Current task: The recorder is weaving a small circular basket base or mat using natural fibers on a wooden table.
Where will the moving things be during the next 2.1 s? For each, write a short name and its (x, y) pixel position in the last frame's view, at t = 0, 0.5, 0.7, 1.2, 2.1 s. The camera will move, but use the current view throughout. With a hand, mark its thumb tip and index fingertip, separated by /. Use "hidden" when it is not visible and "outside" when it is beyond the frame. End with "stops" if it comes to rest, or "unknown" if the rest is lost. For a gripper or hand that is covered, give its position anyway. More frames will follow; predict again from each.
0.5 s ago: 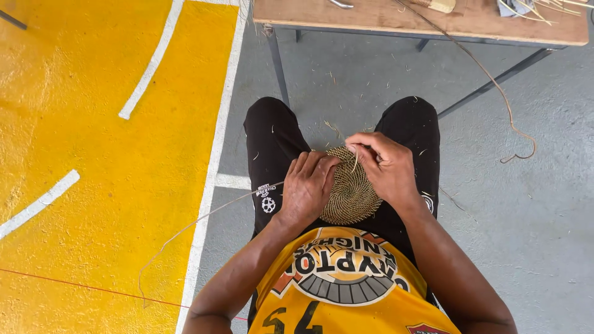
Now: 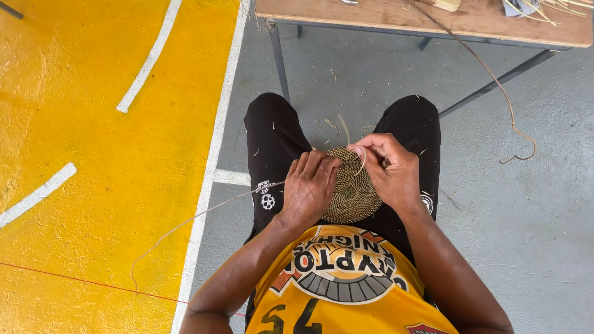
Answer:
pale weaving fiber strip: (362, 158) (363, 160) (357, 160) (348, 151) (342, 139)
left hand: (336, 169)/(337, 161) (337, 167)/(337, 161) (337, 166)/(337, 160) (328, 156)/(331, 152) (326, 156)/(330, 153)
right hand: (359, 148)/(360, 143) (357, 152)/(358, 146) (350, 152)/(351, 142) (352, 164)/(353, 158) (340, 161)/(342, 156)

